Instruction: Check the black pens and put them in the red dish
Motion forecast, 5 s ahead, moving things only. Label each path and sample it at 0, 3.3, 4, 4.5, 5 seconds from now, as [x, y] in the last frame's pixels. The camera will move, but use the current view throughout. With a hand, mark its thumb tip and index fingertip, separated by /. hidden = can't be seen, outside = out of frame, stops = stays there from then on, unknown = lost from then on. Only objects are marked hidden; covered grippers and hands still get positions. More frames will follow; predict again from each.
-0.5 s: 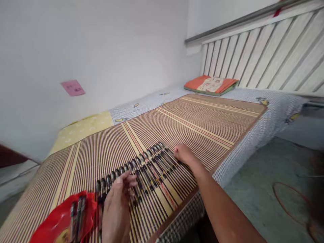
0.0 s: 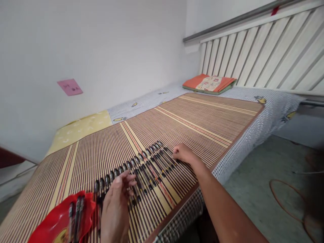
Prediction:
black gel pen (barrel): [71, 221] [71, 221] [71, 221] [71, 227] [50, 215]
clear and black pen cap: [71, 209] [71, 209] [71, 209] [72, 213] [52, 205]
right hand: [173, 157]/[175, 157] [163, 159]/[160, 161] [162, 146]/[163, 152] [181, 129]/[181, 128] [181, 127]/[181, 126]

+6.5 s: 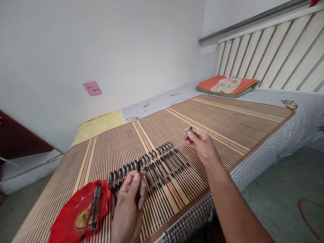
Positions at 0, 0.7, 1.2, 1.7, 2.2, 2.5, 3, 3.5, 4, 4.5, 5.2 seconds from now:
black gel pen (barrel): [138, 178] [136, 176] [138, 177] [138, 177] [140, 176] [143, 176] [144, 172] [144, 171] [149, 173] [151, 174] [155, 186]
clear and black pen cap: [188, 133] [177, 140] [173, 143] stops
left hand: [140, 173]/[142, 175] [138, 170]/[141, 174] [139, 170]/[142, 174] [138, 170]/[142, 174] [141, 169]/[144, 173] [145, 169]/[146, 173] [148, 171]/[145, 173] [146, 172]/[149, 179] [151, 171]/[150, 179] [156, 172]/[153, 181] [158, 179]/[159, 193]

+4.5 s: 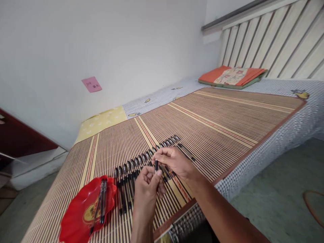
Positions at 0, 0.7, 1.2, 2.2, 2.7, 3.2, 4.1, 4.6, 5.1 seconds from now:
black gel pen (barrel): [156, 169] [160, 180] [146, 170] [193, 147] [191, 150] stops
thin pen refill: hidden [180, 144] [158, 162] [153, 166] stops
left hand: [161, 167]/[159, 175] [164, 174]/[165, 187] [160, 170]/[158, 173] [152, 165]/[153, 160] [155, 165]/[157, 164] [155, 167]/[156, 164] stops
right hand: [153, 157]/[153, 161] [186, 128]/[186, 131] [156, 149]/[154, 153] [182, 134]/[183, 136] [181, 139]/[183, 137] [192, 145]/[192, 146] [192, 150]/[194, 152] [192, 149]/[194, 152] [199, 150]/[198, 151]

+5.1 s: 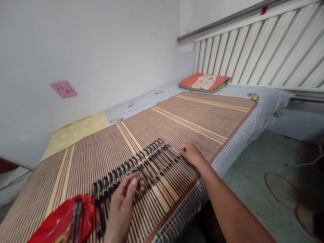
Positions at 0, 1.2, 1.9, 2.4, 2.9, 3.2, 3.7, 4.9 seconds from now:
thin pen refill: [138, 177] [130, 180] [132, 185] [173, 144] [177, 150] stops
left hand: [137, 179]/[139, 175] [115, 180]/[116, 172] [122, 181]/[123, 177] [122, 178]/[121, 173] [126, 178]/[127, 173] [126, 178]/[126, 173] [126, 178]/[128, 173] [128, 177]/[130, 172]
right hand: [182, 152]/[181, 153] [147, 185]/[150, 183] [144, 191]/[144, 189] [178, 148]/[176, 150] [182, 153]/[181, 155] stops

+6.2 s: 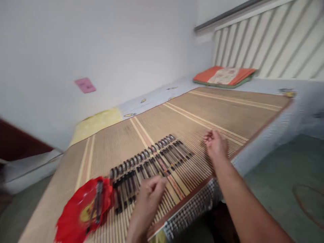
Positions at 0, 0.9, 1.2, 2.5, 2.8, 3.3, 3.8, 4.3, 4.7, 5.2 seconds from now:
black gel pen (barrel): [94, 206] [94, 204] hidden [140, 174] [137, 171] [140, 172] [141, 172] [142, 171] [142, 171] [140, 173]
clear and black pen cap: [98, 188] [98, 191] hidden [187, 124] [175, 130] [176, 134] stops
left hand: [168, 179]/[159, 198] [98, 207]/[90, 215] unknown
right hand: [213, 125]/[210, 132] [208, 128]/[207, 131] [210, 124]/[206, 129] [183, 125]/[183, 128] [173, 129]/[176, 130] [174, 133]/[176, 131] [173, 134]/[174, 132] [173, 134]/[175, 133] [173, 132]/[175, 131] [182, 109]/[180, 112]

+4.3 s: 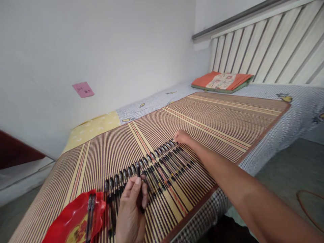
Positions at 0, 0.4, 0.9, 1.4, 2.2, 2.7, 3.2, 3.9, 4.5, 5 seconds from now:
black gel pen (barrel): [140, 188] [140, 188] [141, 188] [136, 183] [142, 185] [142, 188] [150, 199] [134, 192] [154, 194] [193, 151]
thin pen refill: hidden hidden hidden hidden hidden hidden [153, 172] [145, 175] [142, 180] [138, 180]
left hand: [141, 177]/[142, 181] [140, 177]/[141, 182] [143, 178]/[141, 180] [140, 182]/[133, 182] [145, 182]/[142, 185] [147, 181]/[146, 191] [151, 185]/[159, 195] [146, 183]/[145, 188] [141, 176]/[153, 172] [132, 176]/[141, 170]
right hand: [172, 140]/[174, 139] [172, 137]/[174, 137] [182, 115]/[180, 118] [133, 169]/[134, 173] [134, 170]/[137, 173] [136, 170]/[140, 173] [152, 157]/[151, 162] [145, 156]/[143, 161] [142, 173]/[142, 175] [181, 140]/[184, 139]

